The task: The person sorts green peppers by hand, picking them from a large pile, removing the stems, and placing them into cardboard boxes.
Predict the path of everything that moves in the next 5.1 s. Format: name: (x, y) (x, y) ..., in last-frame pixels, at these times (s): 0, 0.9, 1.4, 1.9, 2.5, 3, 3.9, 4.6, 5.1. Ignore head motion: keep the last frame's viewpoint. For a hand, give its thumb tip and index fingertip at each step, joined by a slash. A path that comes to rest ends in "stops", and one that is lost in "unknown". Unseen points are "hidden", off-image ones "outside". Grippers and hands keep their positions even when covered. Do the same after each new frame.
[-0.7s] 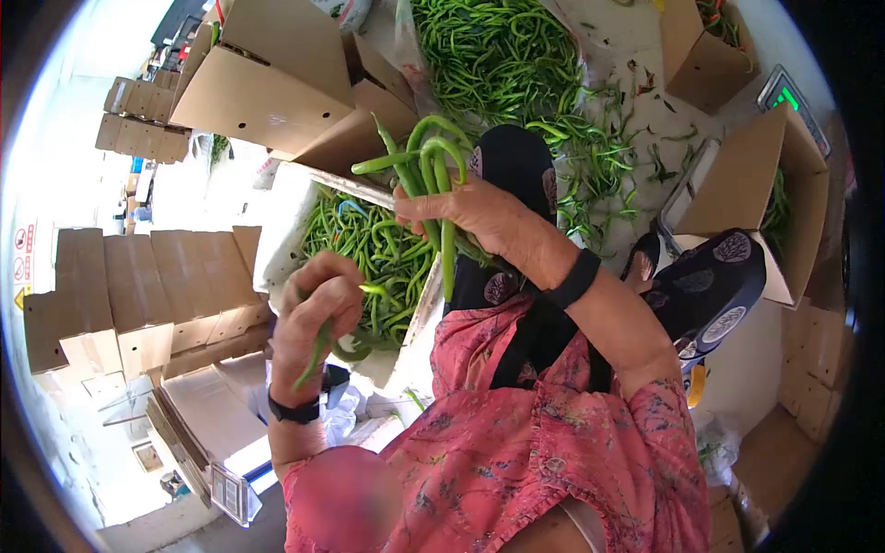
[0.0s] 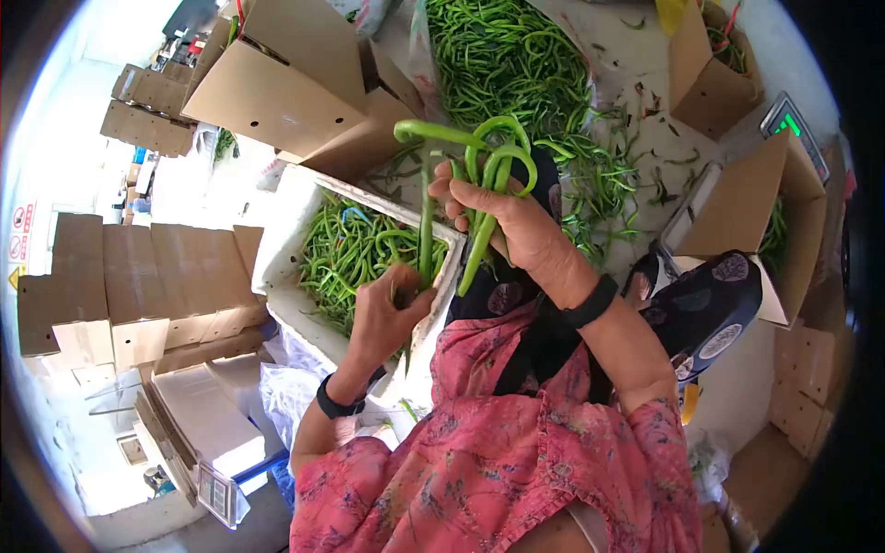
bunch of long green peppers: (489, 177) (669, 175) (669, 178) (694, 178) (692, 201) (689, 207) (695, 204) (680, 211) (693, 216)
long green pepper: (426, 235) (495, 251) (561, 268) hidden hidden hidden hidden hidden hidden
long light green pepper: hidden (623, 219) (631, 212) (526, 228) hidden hidden hidden hidden hidden
tapered green pepper: hidden hidden hidden (670, 167) (596, 192) (511, 264) hidden hidden hidden
left hand: (420, 300)/(407, 296) (598, 252)/(595, 225) (625, 224)/(614, 256) (478, 310)/(469, 295) (569, 220)/(567, 208) (527, 175)/(535, 179) (410, 215)/(414, 203) (678, 154)/(671, 154) (658, 132)/(662, 139)
right hand: (463, 183)/(444, 174) (628, 174)/(627, 149) (648, 228)/(620, 173) (659, 209)/(651, 177) (670, 211)/(646, 170) (688, 223)/(650, 155) (682, 216)/(652, 162) (675, 215)/(642, 180) (666, 224)/(655, 193)

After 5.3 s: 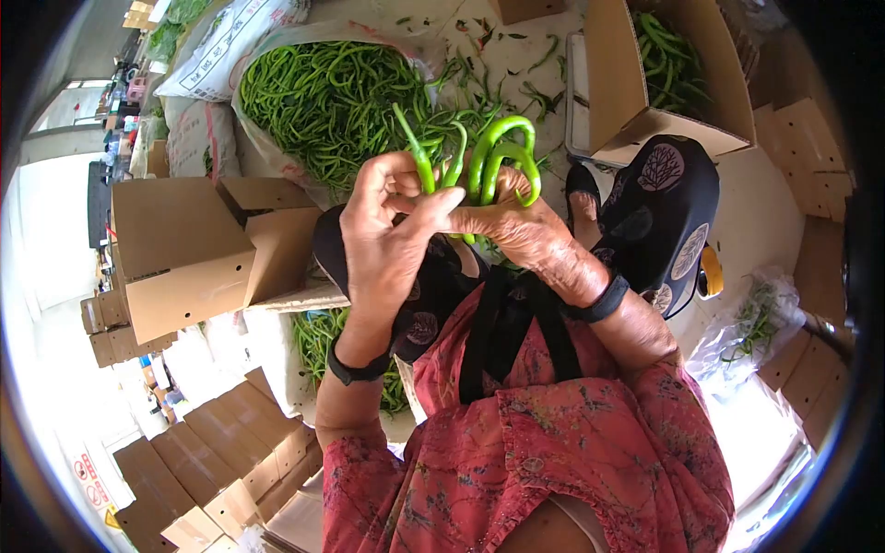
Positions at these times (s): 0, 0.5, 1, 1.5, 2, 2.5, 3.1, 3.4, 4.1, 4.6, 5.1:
bunch of long green peppers: (487, 169) (501, 165) (486, 157) (481, 146) (455, 135) (453, 126) (650, 0) hidden hidden hidden hidden
handful of green peppers: hidden hidden hidden hidden hidden hidden hidden hidden (417, 137) (415, 143) (381, 136)
left hand: (442, 189)/(420, 158) (411, 149)/(419, 150) (491, 144)/(481, 134) (476, 132)/(474, 130) (446, 109)/(449, 108) (436, 95)/(441, 93) outside (465, 18)/(478, 22) (412, 146)/(411, 136) (406, 154)/(407, 145) (379, 147)/(389, 149)
right hand: (439, 221)/(437, 189) (474, 177)/(452, 157) (472, 200)/(466, 159) (478, 178)/(465, 156) (521, 169)/(490, 153) (510, 203)/(503, 204) (535, 222)/(536, 214) (562, 182)/(557, 187) (465, 163)/(467, 169) (444, 128)/(441, 118) (436, 125)/(434, 123)

